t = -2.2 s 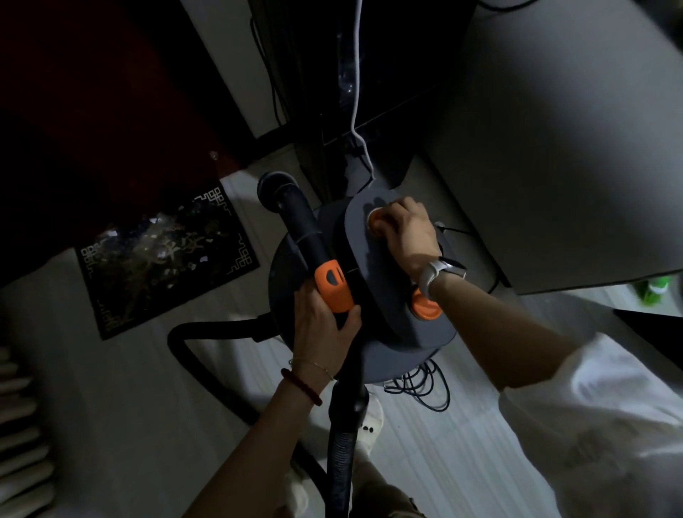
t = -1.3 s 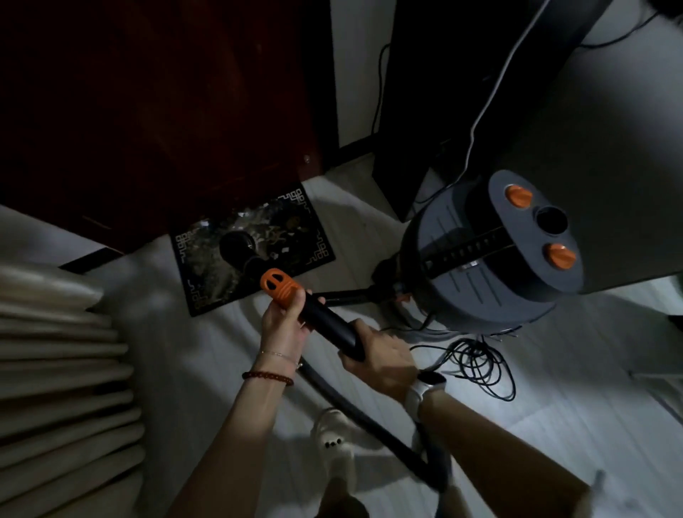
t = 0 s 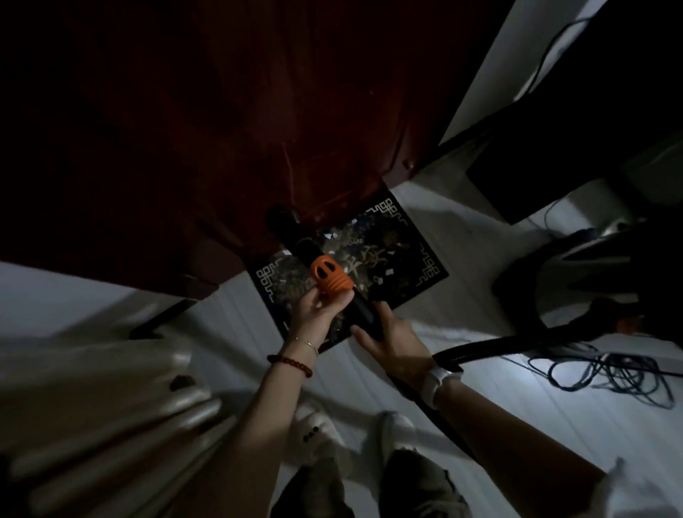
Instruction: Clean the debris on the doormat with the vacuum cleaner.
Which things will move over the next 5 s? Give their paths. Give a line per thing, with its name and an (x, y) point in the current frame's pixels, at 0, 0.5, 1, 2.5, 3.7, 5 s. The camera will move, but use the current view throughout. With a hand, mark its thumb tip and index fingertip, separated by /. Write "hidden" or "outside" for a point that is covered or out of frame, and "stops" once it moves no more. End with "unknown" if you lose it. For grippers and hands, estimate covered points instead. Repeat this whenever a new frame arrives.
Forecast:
black vacuum hose with orange-trimmed handle and brush nozzle: (332, 277) (393, 300) (424, 313) (441, 312) (437, 310) (430, 279)
left hand: (351, 293)/(350, 287) (352, 318)/(345, 313) (378, 314)/(375, 295) (372, 315)/(372, 298) (372, 315)/(372, 296) (372, 315)/(358, 283)
right hand: (352, 324)/(363, 309) (394, 327)/(400, 326) (421, 338)/(425, 338) (434, 314)/(442, 302) (429, 309)/(432, 304) (421, 276)/(426, 274)

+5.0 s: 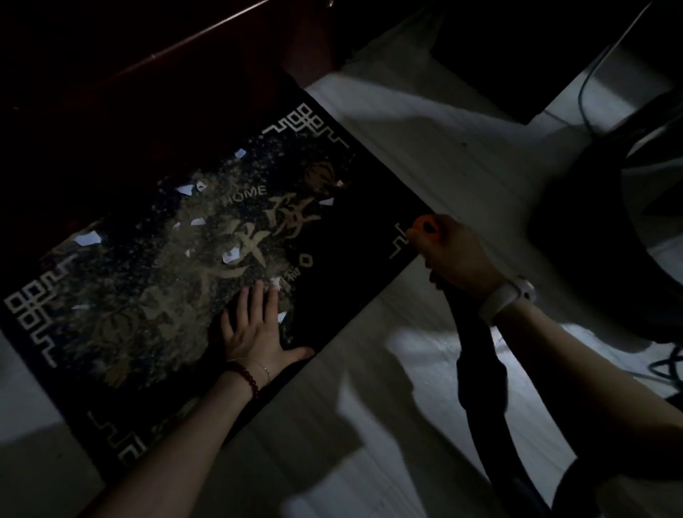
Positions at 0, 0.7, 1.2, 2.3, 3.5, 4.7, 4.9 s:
black vacuum hose with orange-trimmed handle and brush nozzle: (427, 230) (421, 235) (409, 226) (435, 221) (356, 229) (317, 190) (352, 150)
left hand: (314, 343)/(271, 279) (290, 329)/(252, 263) stops
right hand: (407, 226)/(415, 223) (406, 247)/(422, 232) (396, 233)/(401, 227) (420, 227)/(427, 225) (348, 239)/(353, 230) (310, 203)/(319, 198) (339, 158)/(349, 158)

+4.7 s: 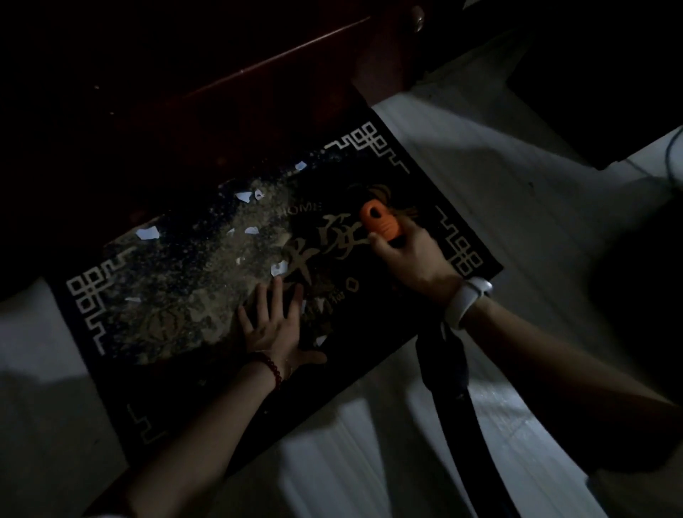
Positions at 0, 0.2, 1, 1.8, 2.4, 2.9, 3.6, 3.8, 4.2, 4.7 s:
black vacuum hose with orange-trimmed handle and brush nozzle: (380, 220) (422, 183) (381, 179) (303, 232) (348, 212) (389, 190) (355, 240) (362, 204) (378, 248) (401, 305)
right hand: (372, 233)/(380, 227) (408, 190)/(416, 190) (370, 187)/(379, 183) (298, 242)/(307, 225) (338, 225)/(349, 213) (375, 200)/(385, 199) (345, 254)/(353, 247) (351, 216)/(360, 212) (367, 263)/(375, 244) (391, 323)/(395, 296)

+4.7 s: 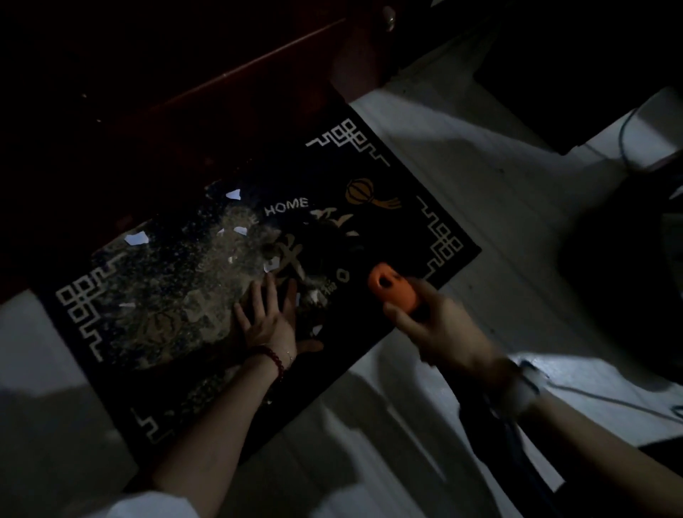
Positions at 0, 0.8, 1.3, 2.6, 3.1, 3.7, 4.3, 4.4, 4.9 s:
black vacuum hose with orange-trimmed handle and brush nozzle: (392, 288) (368, 266) (397, 327) (393, 313) (410, 361) (378, 398) (392, 396) stops
left hand: (324, 339)/(290, 275) (324, 340)/(290, 275) (323, 339)/(290, 276) (270, 375)/(271, 338) (264, 443)/(225, 377) (264, 441)/(226, 375) (248, 358)/(230, 331) (253, 355)/(241, 322) (229, 354)/(234, 325)
right hand: (383, 306)/(385, 281) (362, 273)/(368, 264) (384, 332)/(396, 321) (377, 322)/(393, 298) (388, 365)/(396, 350) (362, 406)/(372, 390) (369, 407)/(363, 382) (367, 413)/(360, 383) (366, 409)/(363, 394)

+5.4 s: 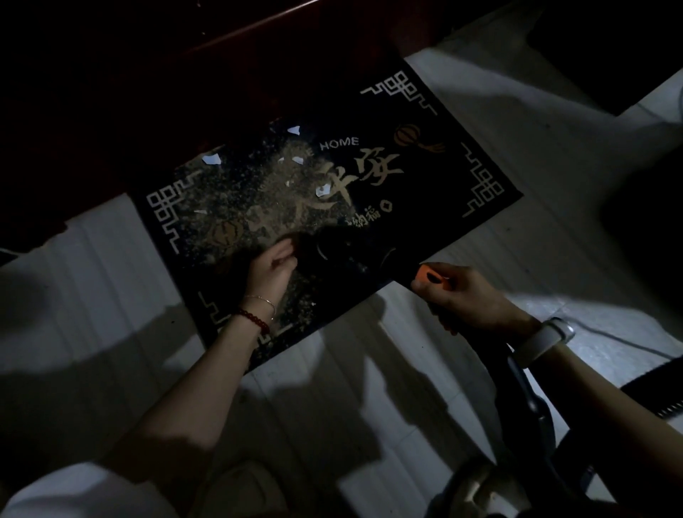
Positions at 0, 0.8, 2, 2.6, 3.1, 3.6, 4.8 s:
black vacuum hose with orange-trimmed handle and brush nozzle: (430, 277) (467, 260) (443, 277) (415, 247) (370, 275) (357, 261) (385, 214)
left hand: (295, 259)/(291, 240) (289, 331)/(230, 284) (288, 325)/(266, 273) (290, 329)/(253, 270) stops
right hand: (409, 279)/(407, 274) (443, 263)/(456, 259) (421, 278)/(430, 281) (396, 244)/(404, 252) (353, 279)/(362, 282) (336, 269)/(346, 272) (365, 214)/(381, 204)

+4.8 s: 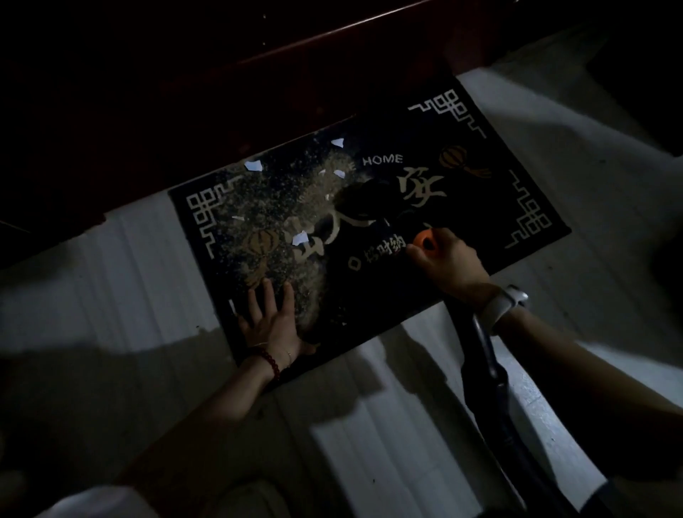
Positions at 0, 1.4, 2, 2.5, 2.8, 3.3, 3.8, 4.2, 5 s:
black vacuum hose with orange-trimmed handle and brush nozzle: (428, 242) (406, 214) (420, 182) (437, 210) (461, 213) (431, 238) (440, 245) (443, 255) (445, 263)
left hand: (317, 344)/(284, 279) (315, 350)/(298, 269) (314, 342)/(298, 269) (316, 347)/(298, 268) (317, 347)/(298, 268) (312, 341)/(298, 267) (295, 220)/(293, 219) (308, 228)/(297, 215) (306, 236)/(307, 219)
right hand: (408, 242)/(424, 231) (393, 218)/(412, 211) (407, 187)/(424, 184) (424, 213)/(436, 212) (447, 213)/(457, 222) (418, 242)/(431, 234) (435, 249)/(418, 256) (441, 261)/(417, 265) (442, 270)/(419, 271)

